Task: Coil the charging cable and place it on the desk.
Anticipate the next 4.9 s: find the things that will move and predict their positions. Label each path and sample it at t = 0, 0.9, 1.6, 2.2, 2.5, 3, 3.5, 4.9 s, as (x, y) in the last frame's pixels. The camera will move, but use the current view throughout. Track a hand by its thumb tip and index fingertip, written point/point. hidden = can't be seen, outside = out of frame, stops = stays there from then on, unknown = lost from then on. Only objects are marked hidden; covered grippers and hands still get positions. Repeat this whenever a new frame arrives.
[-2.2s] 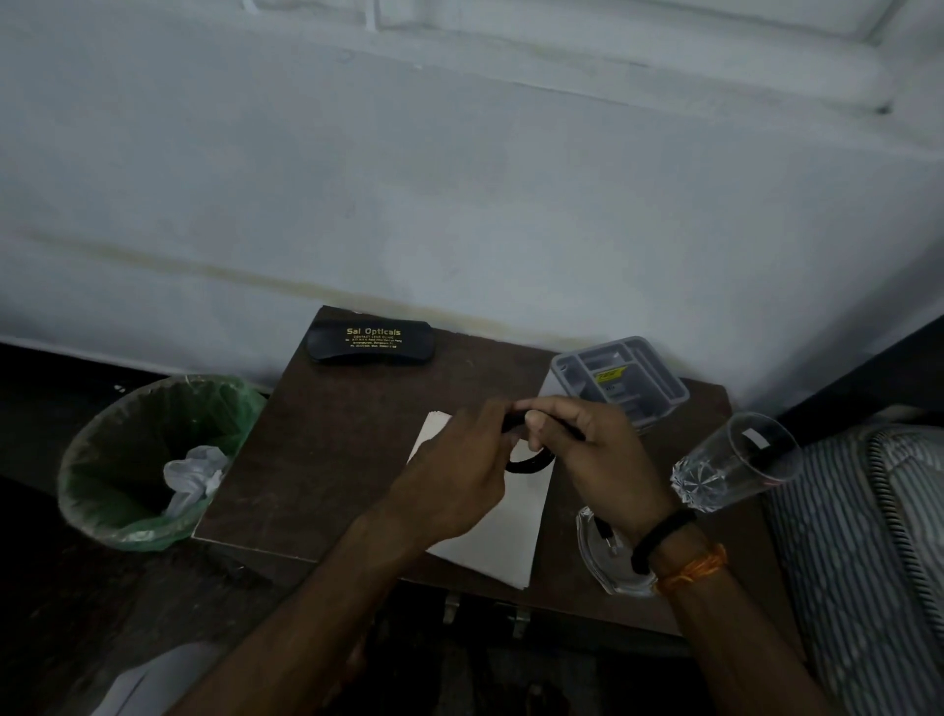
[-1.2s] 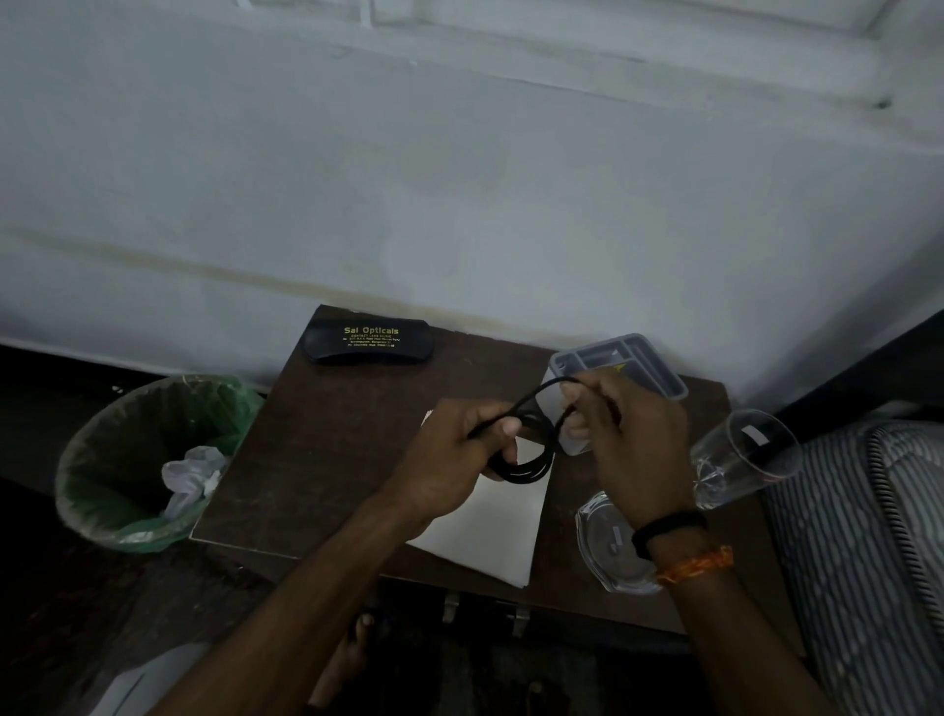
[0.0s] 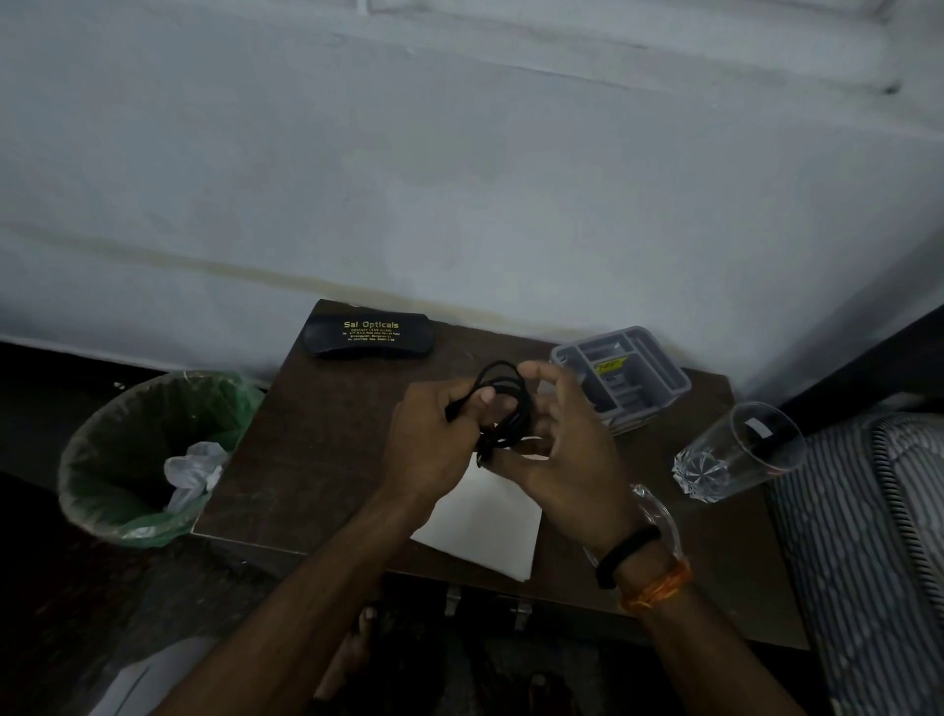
black charging cable: (501, 409) (486, 386) (531, 409) (527, 401) (515, 396) (516, 409) (493, 409) (470, 364)
left hand: (490, 387)/(506, 384) (469, 372)/(488, 371) (522, 424)/(534, 380) (526, 418)/(524, 357) (513, 408)/(517, 361) (508, 406)/(514, 375) (480, 392)/(447, 393) (447, 400)/(434, 383)
right hand: (476, 452)/(515, 370) (577, 391)/(570, 384) (569, 393)/(553, 378) (554, 371)/(529, 386) (521, 396)/(512, 399) (520, 442)/(519, 416) (523, 420)/(535, 412) (495, 378)/(498, 369)

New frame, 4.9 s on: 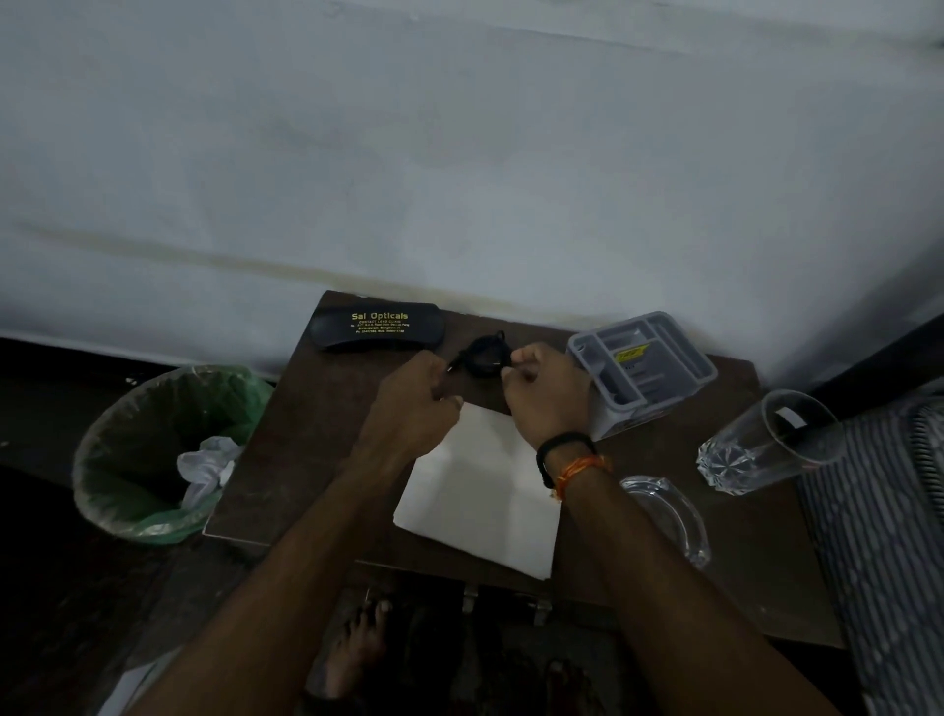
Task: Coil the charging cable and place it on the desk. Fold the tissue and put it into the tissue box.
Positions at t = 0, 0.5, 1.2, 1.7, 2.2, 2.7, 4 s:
bunch of white tissues: (481, 487) (483, 511) (467, 521) (466, 504) (477, 489) (475, 466) (501, 445)
left hand: (460, 394)/(447, 377) (452, 509)/(435, 413) (452, 510)/(426, 415) (449, 497)/(429, 421) (458, 436)/(439, 401) (453, 402)/(454, 380) (470, 402)/(493, 406)
right hand: (510, 370)/(513, 360) (498, 491)/(528, 430) (522, 507)/(525, 469) (504, 503)/(520, 456) (515, 476)/(523, 400) (520, 430)/(543, 382) (552, 415)/(537, 406)

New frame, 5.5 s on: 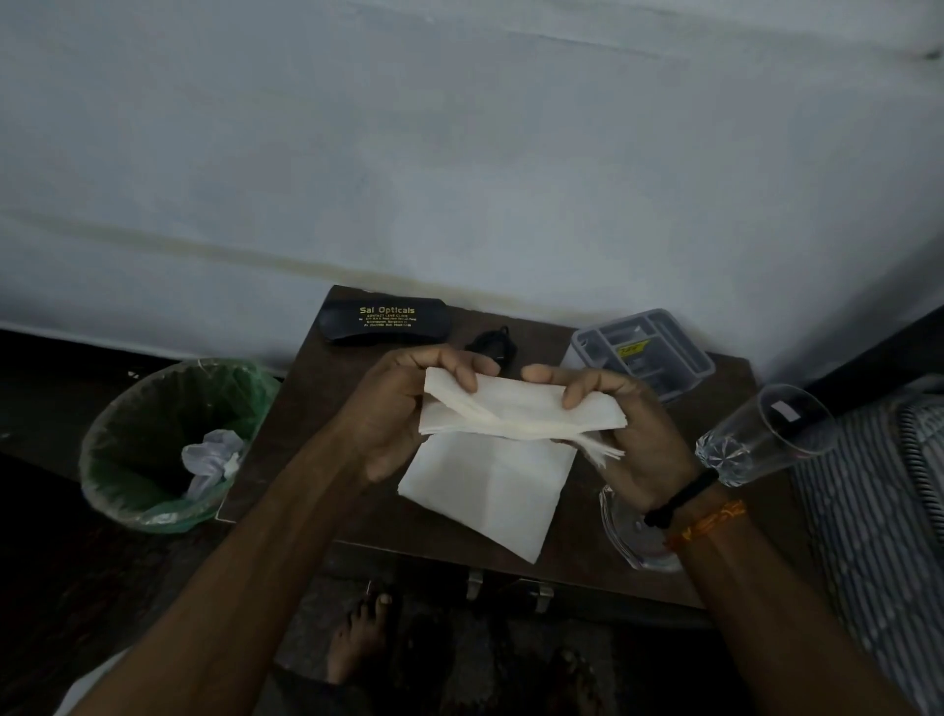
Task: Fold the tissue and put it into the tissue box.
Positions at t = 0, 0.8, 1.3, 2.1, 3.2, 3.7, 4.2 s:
bunch of white tissues: (519, 413) (520, 429) (525, 430) (539, 373) (511, 402) (531, 368) (616, 343)
left hand: (466, 389)/(474, 394) (464, 403)/(477, 422) (475, 404)/(480, 383) (519, 418)/(521, 373) (489, 423)/(493, 392) (527, 393)/(528, 360) (553, 342)/(554, 352)
right hand: (561, 396)/(565, 411) (544, 405)/(532, 386) (550, 426)/(548, 391) (525, 399)/(531, 369) (516, 442)/(516, 416) (525, 398)/(531, 367) (625, 366)/(677, 325)

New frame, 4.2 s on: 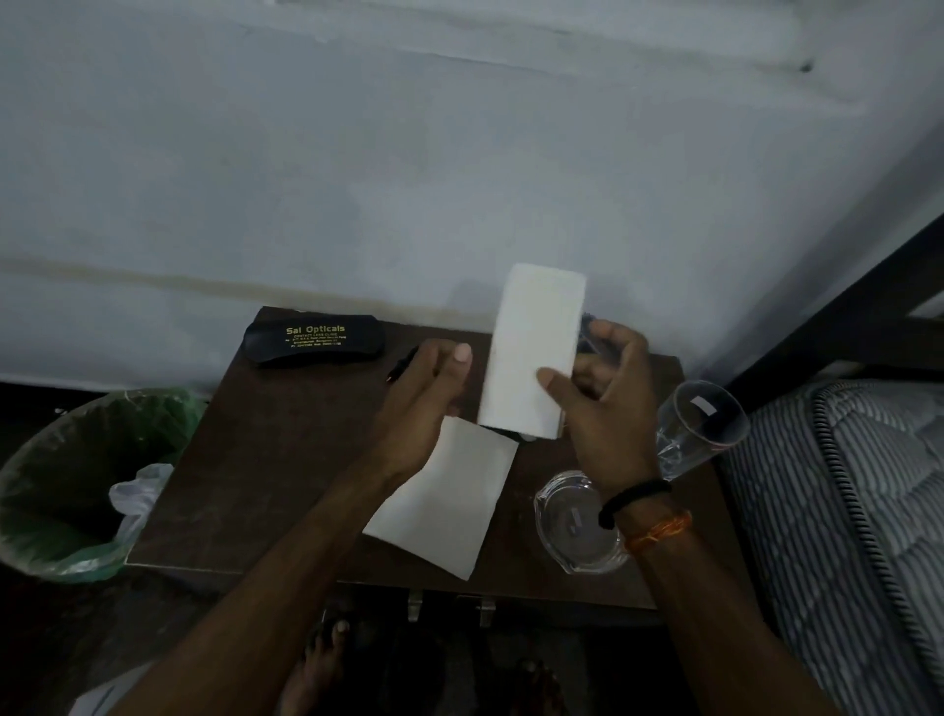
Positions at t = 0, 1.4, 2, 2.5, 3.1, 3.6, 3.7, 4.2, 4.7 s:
bunch of white tissues: (533, 350) (549, 290) (523, 268) (535, 281) (540, 270) (546, 268) (547, 269) (530, 277) (534, 278)
left hand: (468, 353)/(475, 363) (528, 314)/(522, 297) (495, 288)/(476, 277) (507, 324)/(522, 273) (506, 315)/(506, 302) (508, 327)/(508, 315) (507, 326)/(507, 316) (499, 328)/(497, 327) (503, 297)/(479, 303)
right hand: (543, 373)/(589, 329) (553, 317)/(564, 296) (540, 330)/(552, 315) (542, 327)/(540, 300) (541, 327)/(543, 307) (535, 330)/(587, 249) (535, 329)/(603, 248) (535, 333)/(545, 333) (548, 339)/(545, 330)

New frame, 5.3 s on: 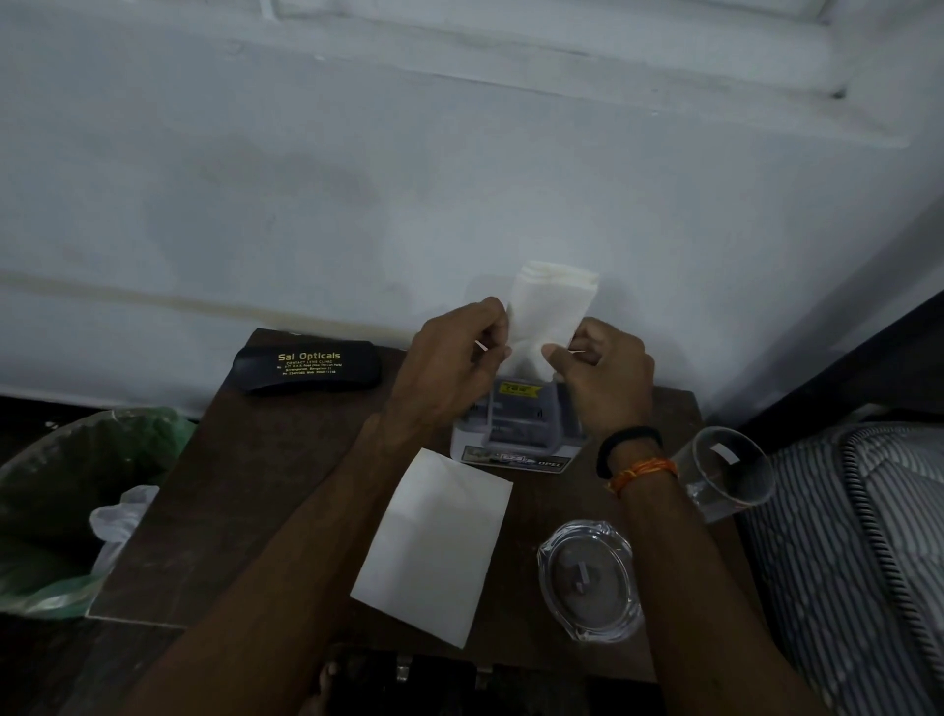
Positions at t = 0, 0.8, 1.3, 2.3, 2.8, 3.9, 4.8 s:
bunch of white tissues: (547, 322) (536, 333) (538, 339) stops
bunch of white tissues: (434, 545) (434, 545) (434, 545) (434, 545) (418, 565) (397, 542) (448, 488)
left hand: (509, 343)/(493, 342) (510, 342)/(482, 333) (508, 354)/(482, 342) (484, 355)/(470, 336) (419, 509)/(408, 469) (412, 480)/(371, 442) (431, 465)/(426, 408)
right hand: (547, 346)/(553, 342) (541, 343)/(550, 336) (547, 348)/(557, 342) (565, 364)/(584, 320) (462, 519)/(473, 485) (446, 539)/(442, 511) (486, 481)/(493, 437)

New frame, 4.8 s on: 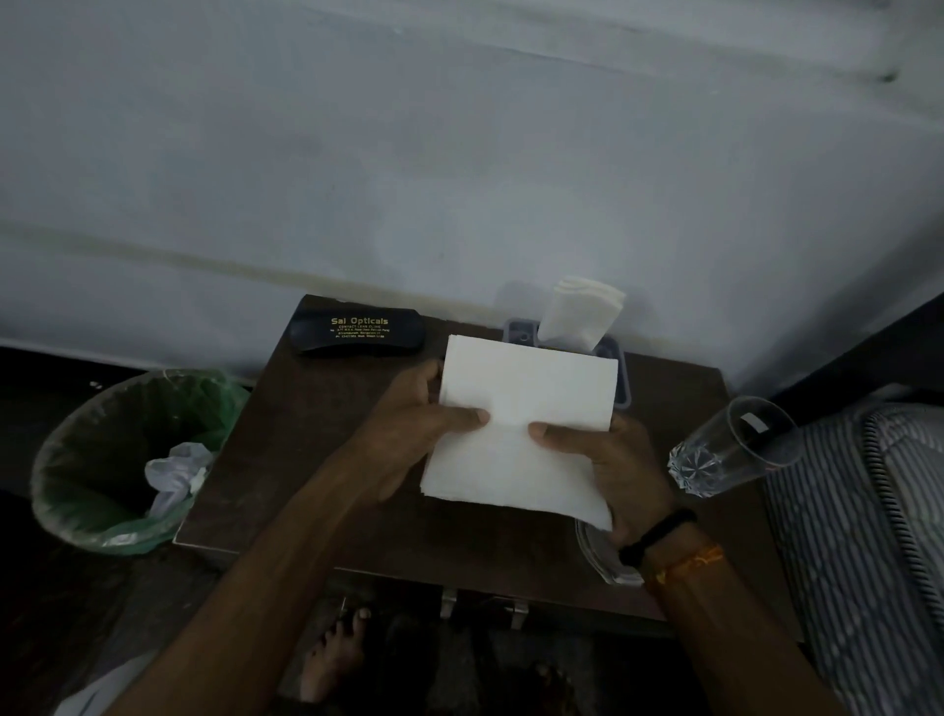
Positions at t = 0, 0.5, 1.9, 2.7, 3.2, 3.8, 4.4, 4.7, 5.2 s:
bunch of white tissues: (521, 430) (518, 427) (530, 423) (539, 430) (534, 416) (529, 415) (516, 396) (502, 435) (499, 422)
left hand: (485, 420)/(477, 369) (491, 415)/(481, 368) (462, 401)/(487, 397) (466, 393)/(493, 402) (462, 362)/(496, 358) (488, 434)/(493, 384) (511, 419)/(510, 365) (493, 461)/(500, 412) (491, 442)/(493, 395)
right hand: (536, 435)/(540, 398) (527, 434)/(534, 394) (577, 417)/(580, 417) (560, 425)/(549, 399) (566, 407)/(558, 390) (571, 411)/(571, 377) (500, 416)/(508, 369) (487, 465)/(488, 417) (496, 474)/(496, 449)

